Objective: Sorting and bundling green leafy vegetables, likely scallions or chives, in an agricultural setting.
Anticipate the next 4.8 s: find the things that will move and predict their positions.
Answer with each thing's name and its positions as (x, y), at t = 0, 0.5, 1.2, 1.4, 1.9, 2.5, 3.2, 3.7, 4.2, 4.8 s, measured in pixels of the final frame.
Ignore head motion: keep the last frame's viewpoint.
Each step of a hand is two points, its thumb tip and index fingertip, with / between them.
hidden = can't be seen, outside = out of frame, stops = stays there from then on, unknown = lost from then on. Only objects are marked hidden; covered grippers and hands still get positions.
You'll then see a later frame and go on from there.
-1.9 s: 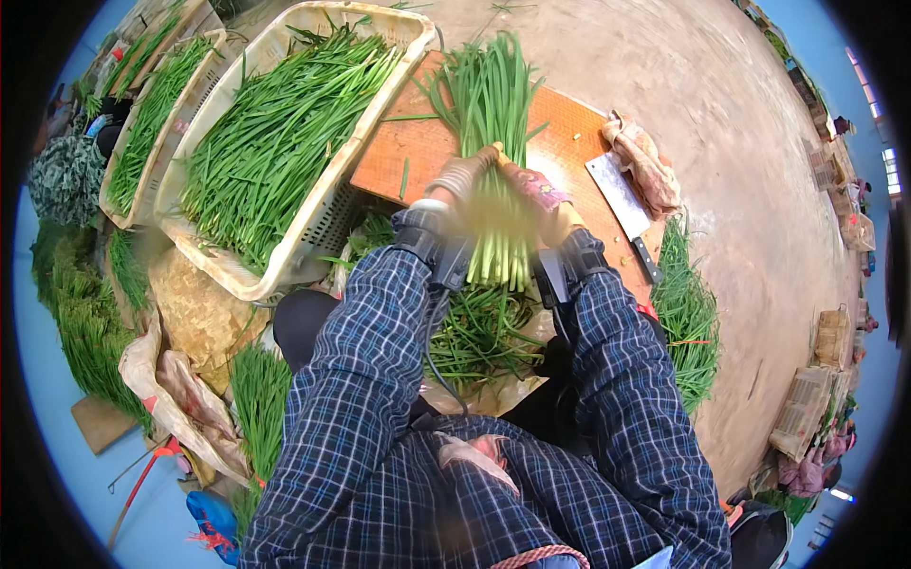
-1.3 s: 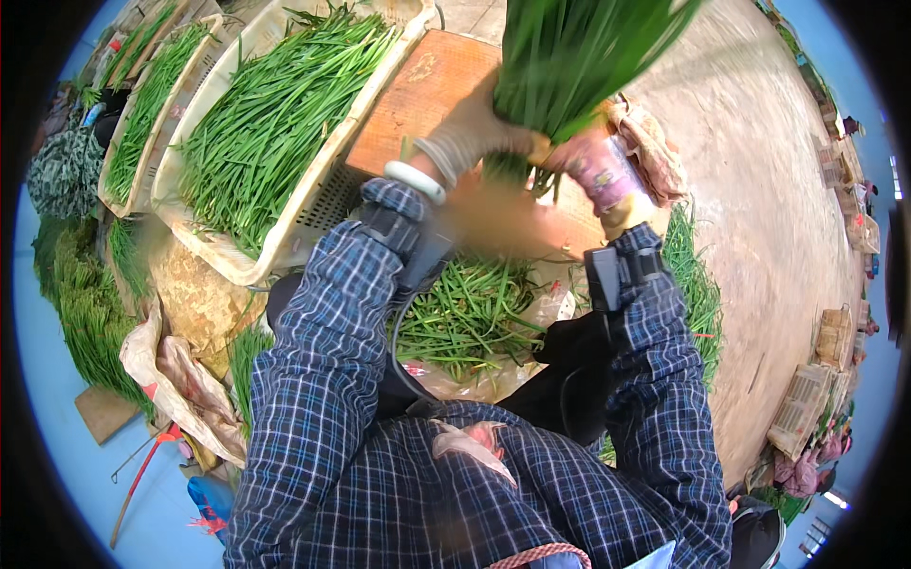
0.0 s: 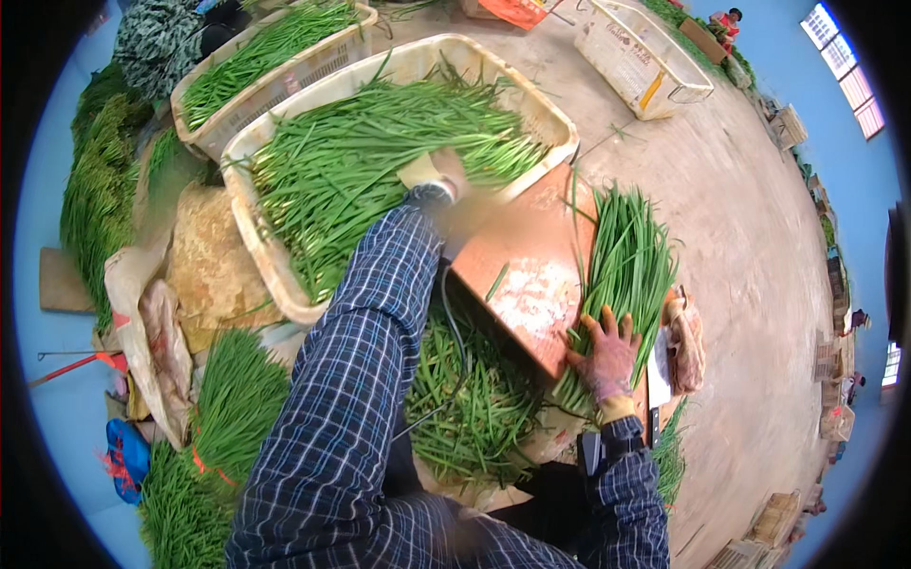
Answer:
trimmed bunch of green chives: (621, 292) (630, 284) (620, 332) stops
large leafy bunch of chives: (448, 154) (451, 153) (454, 217) (428, 211) (426, 211) (413, 238) (419, 219) (430, 233) (442, 286) (442, 286)
a few loose chive stalks: hidden hidden hidden hidden hidden hidden (532, 138) (686, 247) (559, 298) (549, 316)
left hand: (476, 186)/(446, 144) (458, 187)/(449, 163) (449, 223)/(465, 202) (460, 227)/(476, 218) (466, 229)/(479, 219) (424, 237)/(438, 228) (426, 220)/(453, 212) (417, 218)/(453, 187) (562, 335)/(564, 334) (553, 343)/(546, 339)
right hand: (574, 349)/(591, 312) (590, 352)/(603, 323) (657, 238)/(668, 202) (581, 158)/(587, 129) (521, 196)/(521, 176) (532, 168)/(533, 161) (557, 156)/(553, 152) (674, 287)/(667, 277) (542, 386)/(536, 373) (545, 368)/(552, 355)

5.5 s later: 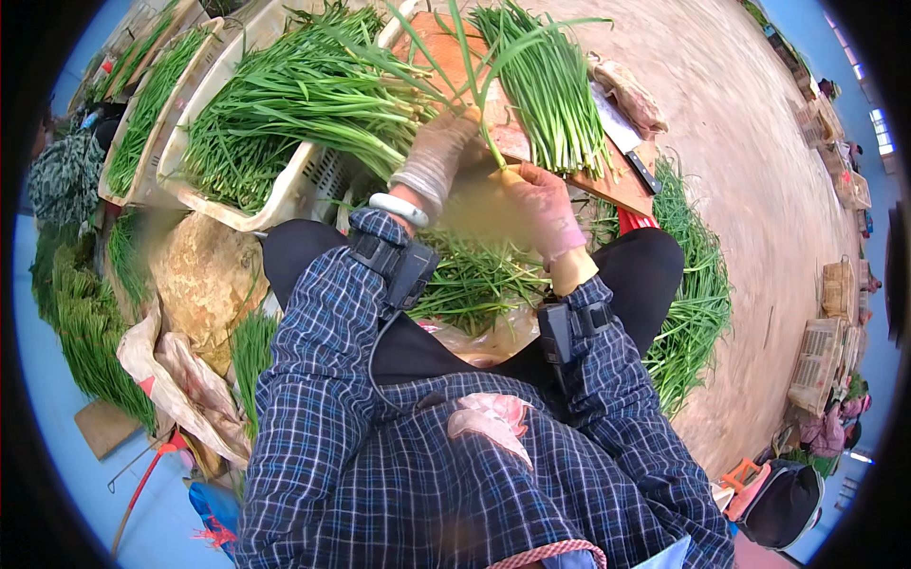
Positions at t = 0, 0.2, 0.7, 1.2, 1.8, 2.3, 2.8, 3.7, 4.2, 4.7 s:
trimmed bunch of green chives: (549, 91) (549, 91) (549, 91) (549, 91) (549, 91) (549, 91) (541, 84) (519, 48) stops
large leafy bunch of chives: (330, 100) (330, 100) (330, 100) (330, 100) (330, 100) (330, 100) (330, 100) (345, 101) (302, 106) (421, 108)
a few loose chive stalks: (474, 92) (457, 103) (479, 107) (481, 112) (482, 107) (471, 98) hidden hidden hidden hidden
left hand: (487, 114)/(484, 114) (496, 136)/(484, 136) (511, 138)/(496, 144) (514, 153)/(509, 143) (505, 143)/(502, 134) (492, 117)/(482, 113) (487, 174)/(483, 150) (326, 134)/(316, 147) (341, 94)/(367, 110) (447, 135)/(412, 140)
right hand: (503, 172)/(491, 175) (501, 172)/(503, 168) (515, 170)/(513, 167) (524, 183)/(522, 176) (491, 188)/(478, 199) (504, 188)/(502, 174) (575, 123)/(587, 127) (454, 74)/(458, 65) (351, 96)/(363, 88) (473, 139)/(481, 121)

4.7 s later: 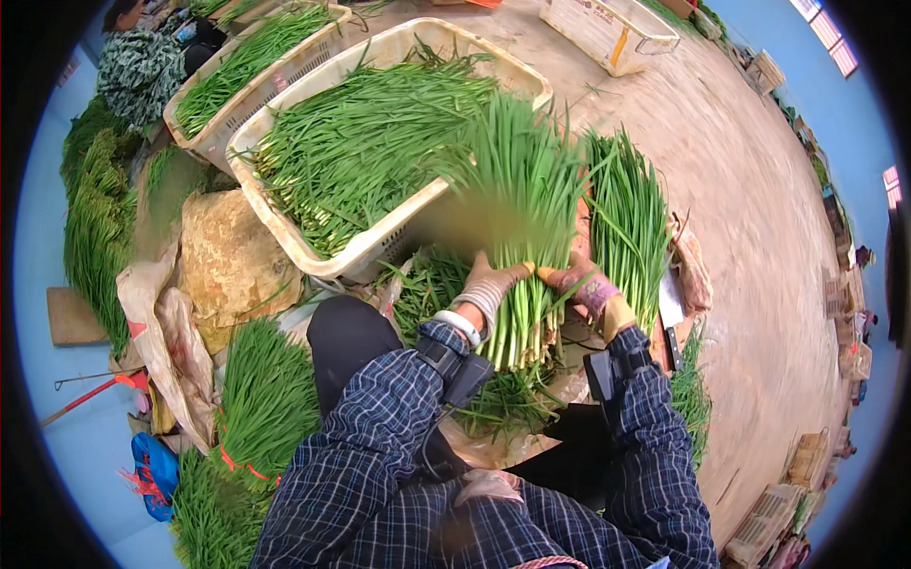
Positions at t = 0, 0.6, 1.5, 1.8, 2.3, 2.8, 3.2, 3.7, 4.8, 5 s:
large leafy bunch of chives: (520, 235) (526, 236) (614, 155) (593, 148) (474, 131) (419, 195) (371, 195) (396, 200) (432, 199) (410, 194)
left hand: (527, 262)/(490, 245) (532, 243)/(529, 224) (609, 153)/(609, 117) (612, 146)/(603, 88) (463, 57)/(466, 54) (357, 131)/(380, 116) (290, 145)/(317, 112) (340, 129)/(368, 125) (335, 141)/(360, 129) (319, 138)/(347, 119)
right hand: (545, 272)/(557, 253) (543, 203)/(525, 210) (584, 159)/(598, 124) (556, 165)/(582, 115) (650, 214)/(664, 172) (537, 303)/(546, 282) (563, 347)/(575, 337) (573, 277)/(572, 267) (545, 277)/(545, 267) (571, 320)/(565, 316)

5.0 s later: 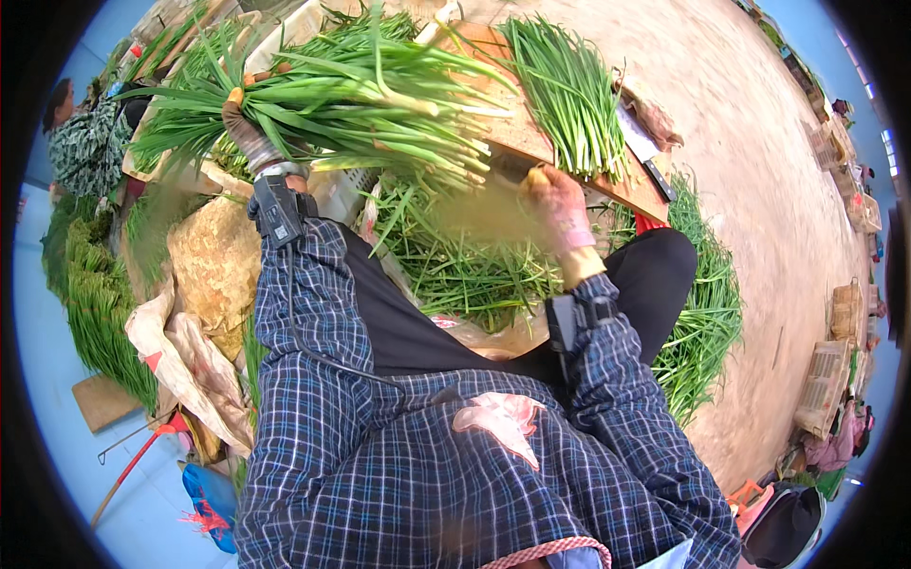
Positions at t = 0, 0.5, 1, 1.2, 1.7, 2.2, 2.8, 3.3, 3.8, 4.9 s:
large leafy bunch of chives: (327, 102) (330, 96) (340, 94) (335, 92) (347, 88) (329, 101) (326, 104) (339, 93) (327, 100) (318, 96)
wilted chive leaf: hidden hidden (550, 163) (549, 194) hidden hidden hidden hidden hidden hidden
left hand: (238, 88)/(257, 68) (274, 71)/(294, 58) (260, 82)/(276, 70) (247, 90)/(265, 78) (257, 82)/(276, 71) (259, 78)/(277, 69) (248, 86)/(265, 74) (252, 77)/(268, 67) (235, 99)/(248, 79) (227, 102)/(234, 77)
right hand: (532, 176)/(526, 176) (452, 192)/(484, 164) (547, 174)/(532, 185) (551, 209)/(545, 214) (488, 149)/(483, 143) (466, 131)/(479, 102) (574, 182)/(569, 182) (492, 127)/(508, 119) (455, 204)/(461, 205) (509, 130)/(503, 131)

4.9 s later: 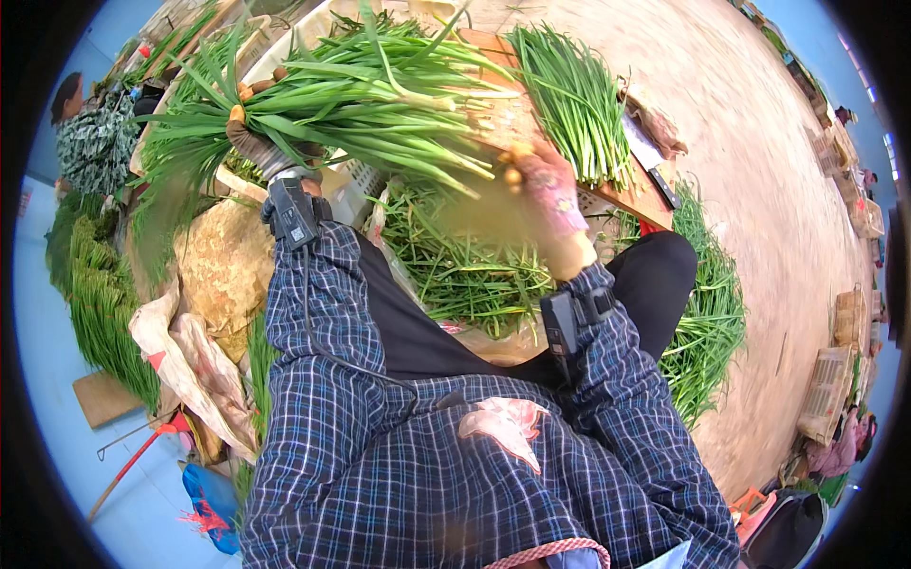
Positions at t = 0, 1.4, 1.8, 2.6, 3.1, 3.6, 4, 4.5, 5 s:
left hand: (237, 109)/(244, 84) (228, 128)/(235, 81) (224, 122)/(239, 86) (242, 102)/(261, 80) (242, 100)/(263, 79) (232, 109)/(258, 77) (250, 92)/(272, 69) (251, 94)/(267, 76) (259, 89)/(277, 74)
right hand: (515, 142)/(510, 143) (606, 171)/(594, 169) (635, 179)/(625, 169) (458, 147)/(459, 128) (454, 152)/(456, 135) (496, 166)/(496, 140) (477, 153)/(477, 152) (517, 172)/(520, 157) (463, 161)/(468, 146)

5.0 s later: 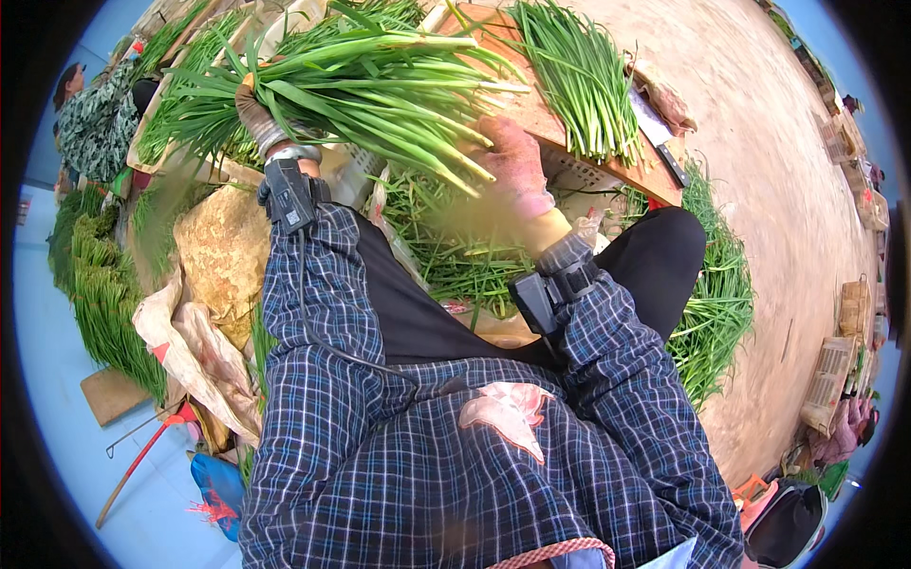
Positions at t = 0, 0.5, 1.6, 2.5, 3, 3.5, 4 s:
large leafy bunch of chives: (339, 85) (349, 85) (345, 84) (340, 86) (343, 100) (338, 101) (328, 111)
left hand: (251, 73)/(269, 57) (262, 68)/(285, 50) (232, 87)/(253, 57) (222, 102)/(241, 74) (224, 97)/(243, 66) (220, 107)/(234, 69) (211, 120)/(229, 55)
right hand: (463, 138)/(468, 122) (479, 142)/(490, 131) (486, 106)/(481, 102) (560, 210)/(560, 198) (487, 115)/(483, 109) (480, 116)/(481, 107) (469, 117)/(465, 116)

